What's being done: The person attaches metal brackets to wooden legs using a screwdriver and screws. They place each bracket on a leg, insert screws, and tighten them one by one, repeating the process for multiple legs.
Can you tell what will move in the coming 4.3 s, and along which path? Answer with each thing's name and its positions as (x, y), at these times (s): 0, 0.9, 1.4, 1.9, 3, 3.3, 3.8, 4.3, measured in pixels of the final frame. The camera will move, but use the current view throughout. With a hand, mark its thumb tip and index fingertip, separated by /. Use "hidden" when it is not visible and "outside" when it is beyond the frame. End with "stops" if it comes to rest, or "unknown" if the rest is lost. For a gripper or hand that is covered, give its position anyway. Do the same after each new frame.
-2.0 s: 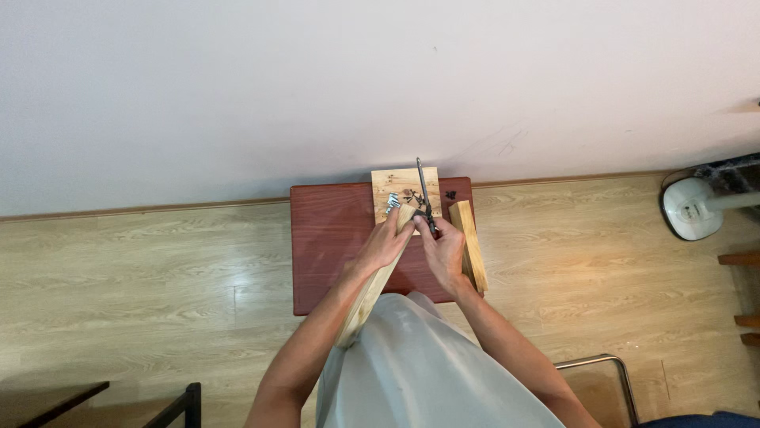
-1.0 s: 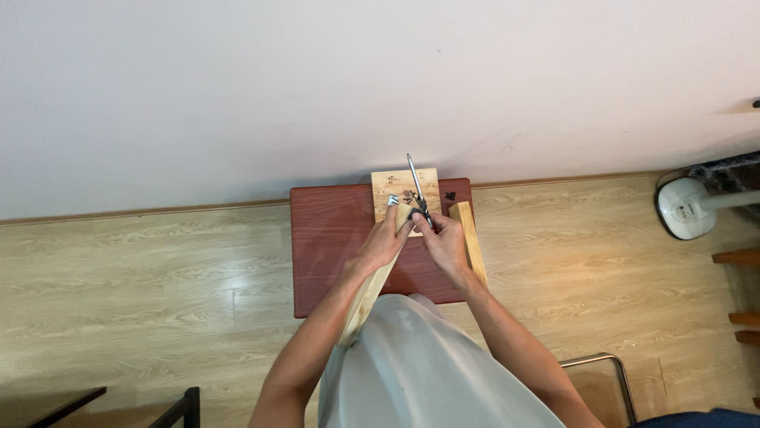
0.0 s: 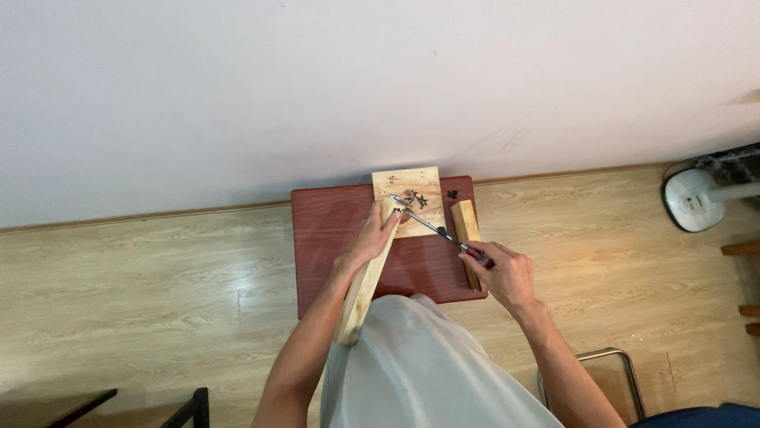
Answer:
screwdriver: (449, 238) (447, 237) (440, 243) (435, 246) (425, 239) (423, 235) (426, 245) (422, 238)
wooden leg: (367, 273) (362, 276) (357, 277) (356, 276) (358, 266) stops
metal bracket: (399, 212) (402, 215) (395, 215) (389, 216) (386, 203) stops
left hand: (396, 214)/(385, 204) (400, 221)/(390, 210) (391, 223)/(379, 213) (388, 223)/(377, 214) (385, 211)/(373, 208) (380, 212)/(368, 207) (384, 212)/(371, 204) (378, 211)/(365, 208)
right hand: (463, 257)/(470, 245) (473, 253)/(474, 245) (462, 270)/(462, 242) (458, 256)/(453, 257) (431, 258)/(436, 241) (449, 259)/(444, 237) (448, 251)/(442, 256) (439, 258)/(442, 243)

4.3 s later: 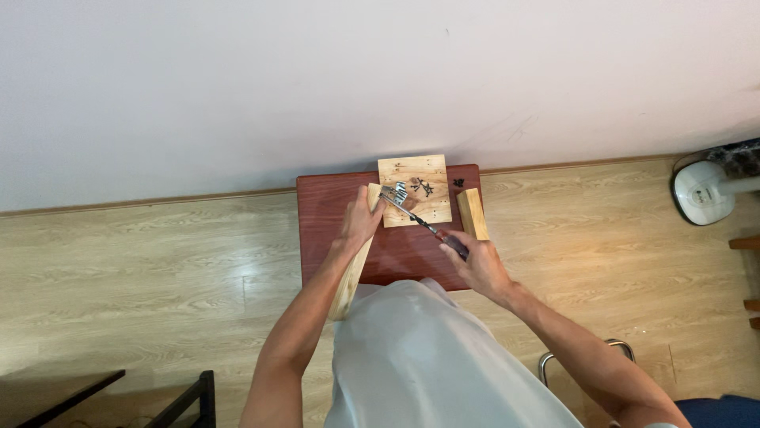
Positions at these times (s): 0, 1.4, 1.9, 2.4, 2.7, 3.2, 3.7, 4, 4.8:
screwdriver: (427, 227) (426, 228) (428, 228) (427, 223) (424, 225) (427, 228) (435, 214) (445, 215) (471, 225)
wooden leg: (357, 254) (356, 249) (355, 252) (357, 250) (354, 252) (356, 244) (406, 233) (419, 237) (457, 248)
metal bracket: (387, 193) (386, 193) (385, 195) (383, 190) (384, 193) (381, 187) (395, 173) (393, 178) (430, 192)
left hand: (383, 200)/(370, 196) (382, 199)/(367, 196) (382, 202)/(368, 197) (382, 195)/(367, 191) (383, 201)/(370, 197) (379, 194)/(365, 189) (396, 181)/(397, 178) (394, 179)/(396, 175) (425, 192)/(424, 190)
right hand: (445, 247)/(448, 232) (448, 234)/(437, 245) (443, 246)/(446, 236) (439, 241)/(444, 229) (439, 245)/(442, 231) (450, 236)/(440, 248) (415, 245)/(424, 227) (420, 248)/(423, 240) (450, 253)/(455, 248)

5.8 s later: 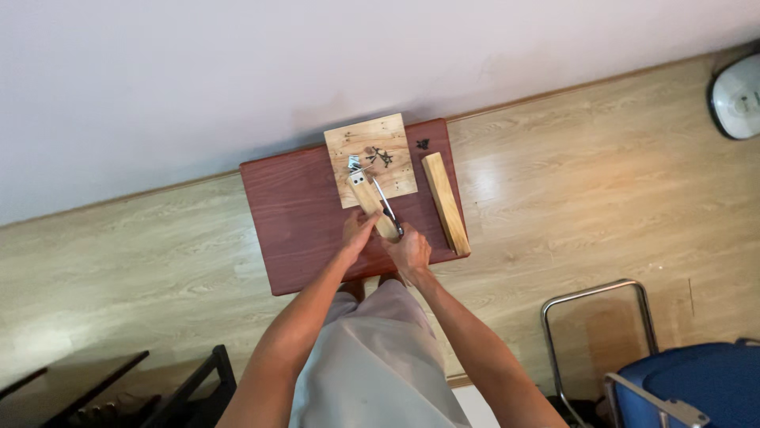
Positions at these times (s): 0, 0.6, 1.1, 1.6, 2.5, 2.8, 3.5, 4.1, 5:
screwdriver: (388, 209) (324, 233) (332, 239) (333, 242) (344, 237) (350, 228) (384, 202) (432, 193) (384, 203)
wooden leg: (374, 208) (294, 251) (270, 245) (270, 248) (262, 249) (259, 262) stops
wooden leg: (448, 203) (448, 203) (448, 203) (448, 203) (448, 203) (448, 203) (448, 203) (425, 203) (369, 210)
metal bracket: (357, 177) (267, 208) (257, 215) (260, 213) (254, 213) (249, 222) stops
left hand: (379, 213)/(372, 213) (297, 238)/(276, 238) (257, 240)/(257, 237) (273, 248)/(260, 244) (268, 232)/(249, 227) (295, 231)/(281, 224) (334, 184)/(333, 192) (343, 194)/(343, 206) (325, 222)/(334, 225)
right hand: (383, 239)/(397, 229) (327, 258)/(342, 245) (334, 257)/(348, 250) (334, 260)/(349, 254) (342, 254)/(354, 252) (346, 240)/(360, 248) (374, 217)/(383, 222) (416, 212)/(434, 208) (359, 215)/(363, 219)

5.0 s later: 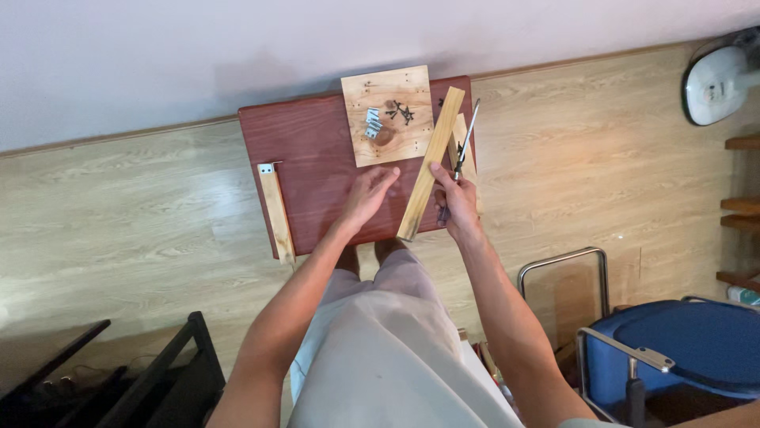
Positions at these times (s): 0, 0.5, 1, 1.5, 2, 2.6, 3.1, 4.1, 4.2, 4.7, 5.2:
screwdriver: (462, 156) (427, 191) (424, 226) (472, 221) (498, 228) (418, 207) (406, 145) (365, 122) (366, 123) (412, 136) (414, 170)
wooden leg: (431, 164) (402, 207) (423, 200) (404, 222) (431, 248) (355, 260) (355, 257) (352, 267) (353, 267) (373, 271) (388, 271)
metal bracket: hidden hidden hidden hidden hidden hidden hidden (372, 135) (372, 137) (387, 165) (396, 189)
left hand: (395, 173)/(396, 178) (382, 223)/(392, 223) (397, 247)/(390, 216) (379, 246)/(375, 223) (401, 286)/(396, 250) (387, 251)/(376, 220) (367, 222)/(351, 211) (356, 225)/(347, 226) (351, 221)/(347, 226) (368, 211)/(374, 214) (394, 210)/(398, 209)
right hand: (435, 166)/(432, 173) (416, 197)/(401, 205) (395, 233)/(403, 230) (430, 237)/(441, 216) (452, 261)/(446, 230) (398, 216)/(396, 218) (408, 164)/(410, 166) (375, 136)/(380, 129) (376, 138)/(382, 131) (394, 169)/(393, 158) (407, 187)/(409, 181)

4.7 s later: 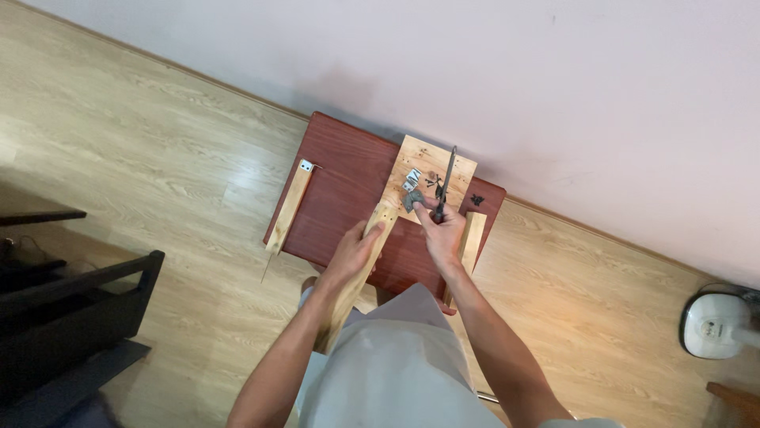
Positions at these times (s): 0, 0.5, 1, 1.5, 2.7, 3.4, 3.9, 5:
screwdriver: (445, 188) (434, 213) (433, 226) (431, 226) (454, 194) (444, 179) (456, 197) (423, 229)
wooden leg: (355, 277) (368, 282) (369, 284) (369, 283) (356, 262) (349, 257) (358, 265) (377, 275)
metal bracket: (413, 200) (412, 219) (414, 224) (413, 225) (382, 205) (364, 202) (380, 206) (421, 215)
left hand: (381, 222)/(382, 232) (404, 230)/(405, 236) (408, 230)/(408, 239) (410, 229)/(407, 241) (379, 205)/(377, 223) (362, 202)/(364, 218) (377, 208)/(378, 223) (416, 223)/(405, 220)
right hand: (417, 206)/(421, 198) (422, 223)/(425, 220) (424, 225)/(428, 215) (424, 228)/(427, 217) (443, 207)/(445, 210) (435, 189)/(439, 193) (434, 210)/(438, 208) (425, 231)/(434, 221)

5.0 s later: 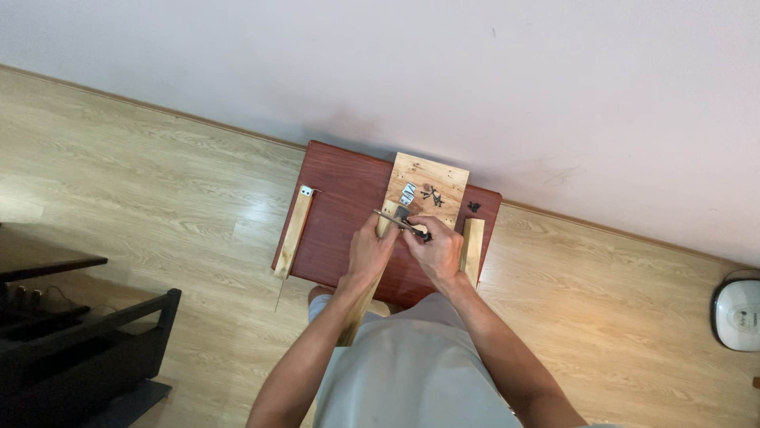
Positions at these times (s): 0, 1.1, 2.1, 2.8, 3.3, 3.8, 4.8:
screwdriver: (405, 226) (435, 223) (435, 216) (399, 190) (390, 201) stops
wooden leg: (368, 275) (354, 270) (349, 264) (366, 270) stops
metal bracket: (401, 214) (363, 199) (372, 201) (399, 206) (398, 211) (400, 211) hidden
left hand: (397, 221)/(389, 222) (361, 204)/(367, 219) (368, 206)/(368, 219) (394, 214)/(390, 218) (392, 216)/(387, 222) (395, 218)/(387, 221) (398, 219)/(387, 225)
right hand: (407, 228)/(413, 217) (437, 246)/(441, 228) (448, 241)/(457, 229) (403, 214)/(412, 215) (406, 222)/(409, 210) (402, 218)/(409, 213) (402, 220)/(409, 218)

